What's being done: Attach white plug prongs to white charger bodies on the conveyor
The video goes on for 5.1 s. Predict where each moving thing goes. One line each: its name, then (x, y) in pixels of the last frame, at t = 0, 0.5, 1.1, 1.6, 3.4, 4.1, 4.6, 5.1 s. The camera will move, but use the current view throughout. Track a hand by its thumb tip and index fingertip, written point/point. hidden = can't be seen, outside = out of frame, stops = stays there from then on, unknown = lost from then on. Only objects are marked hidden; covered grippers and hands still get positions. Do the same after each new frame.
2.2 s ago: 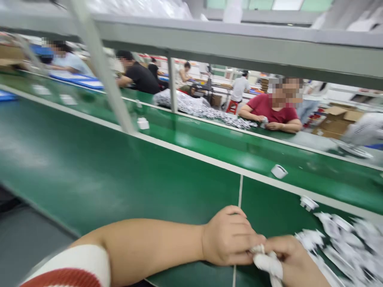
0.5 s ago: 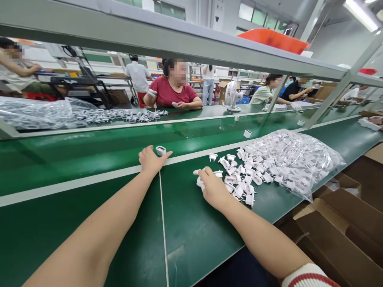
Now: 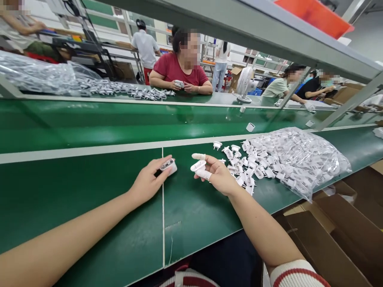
white charger body: (169, 167) (143, 195) (120, 193) (120, 195) hidden (122, 132) stops
white two-pin plug cap: (198, 166) (165, 177) (137, 188) (142, 187) hidden (117, 128) stops
white charger body: (250, 127) (250, 127) (250, 127) (250, 127) (250, 127) (194, 132) (191, 145) (188, 162)
left hand: (171, 166)/(172, 156) (165, 194)/(166, 186) (162, 191)/(166, 186) (162, 192)/(166, 187) (156, 131)/(145, 121) (204, 135)/(198, 123) unknown
right hand: (195, 173)/(194, 156) (169, 177)/(170, 169) (163, 185)/(155, 183) (169, 182)/(159, 185) (199, 168)/(195, 156) (194, 178)/(190, 162) (191, 171)/(189, 164) (185, 165)/(186, 152)

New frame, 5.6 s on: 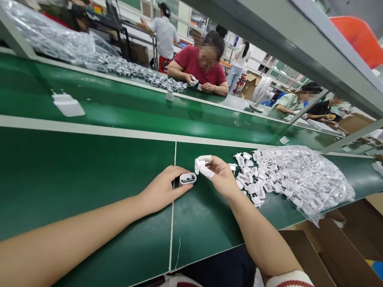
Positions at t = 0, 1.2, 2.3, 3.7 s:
white charger body: (187, 179) (179, 179) (181, 179) (178, 187)
white two-pin plug cap: (199, 166) (183, 176) (187, 175) (180, 194)
left hand: (192, 184)/(192, 178) (190, 181)/(187, 182) (190, 181)/(190, 180) (181, 195)/(195, 182)
right hand: (200, 168)/(199, 161) (191, 175)/(181, 168) (188, 177)/(192, 154) (190, 193)/(186, 183)

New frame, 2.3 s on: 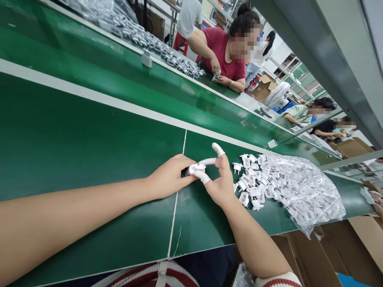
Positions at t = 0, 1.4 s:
white charger body: (192, 171) (195, 181)
white two-pin plug cap: (198, 168) (196, 188)
left hand: (200, 175)/(199, 174) (197, 189)/(212, 178)
right hand: (198, 170)/(208, 148) (204, 188)/(208, 178)

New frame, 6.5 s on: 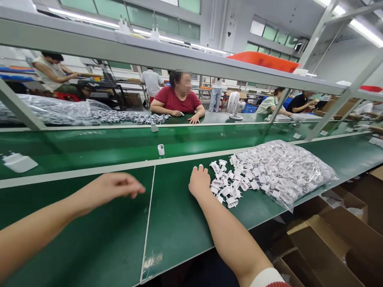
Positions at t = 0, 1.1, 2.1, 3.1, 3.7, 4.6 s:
white charger body: (161, 149) (164, 168) (186, 201) stops
white two-pin plug cap: hidden (180, 167) (157, 181) (151, 193) (151, 196) (150, 196)
left hand: (148, 173)/(143, 176) (161, 171)/(160, 164) (158, 201)/(163, 197) (157, 200)/(160, 199) stops
right hand: (194, 183)/(193, 171) (175, 168)/(179, 164) (157, 185)/(161, 174) (158, 189)/(151, 188) (160, 192)/(154, 193) (159, 191)/(152, 191)

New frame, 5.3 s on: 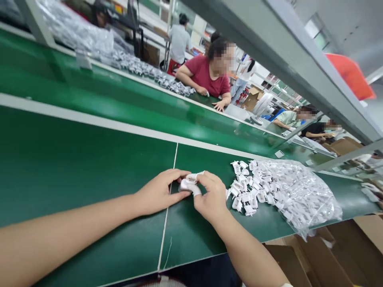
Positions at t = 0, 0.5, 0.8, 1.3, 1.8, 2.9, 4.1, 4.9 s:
white charger body: (185, 186) (192, 184) stops
white two-pin plug cap: (188, 183) (195, 181) stops
left hand: (189, 190)/(192, 180) (187, 187)/(191, 182) (184, 190)/(186, 182) stops

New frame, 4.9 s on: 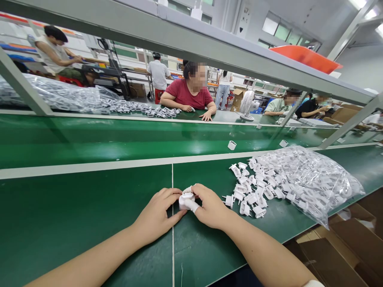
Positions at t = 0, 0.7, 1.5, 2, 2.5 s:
white charger body: (185, 203) (184, 207) (151, 145) (135, 148) (135, 148)
white two-pin plug cap: (187, 197) (185, 203) (147, 141) (132, 143) (132, 143)
white charger body: (232, 145) (232, 145) (232, 145) (213, 146) (200, 186)
left hand: (185, 208)/(187, 199) (186, 211)/(187, 200) (156, 141)/(145, 146) (210, 148)/(201, 142) (189, 188)/(190, 177)
right hand: (189, 204)/(186, 200) (182, 210)/(184, 201) (227, 180)/(223, 172) (221, 175)/(219, 163) (214, 167)/(211, 164)

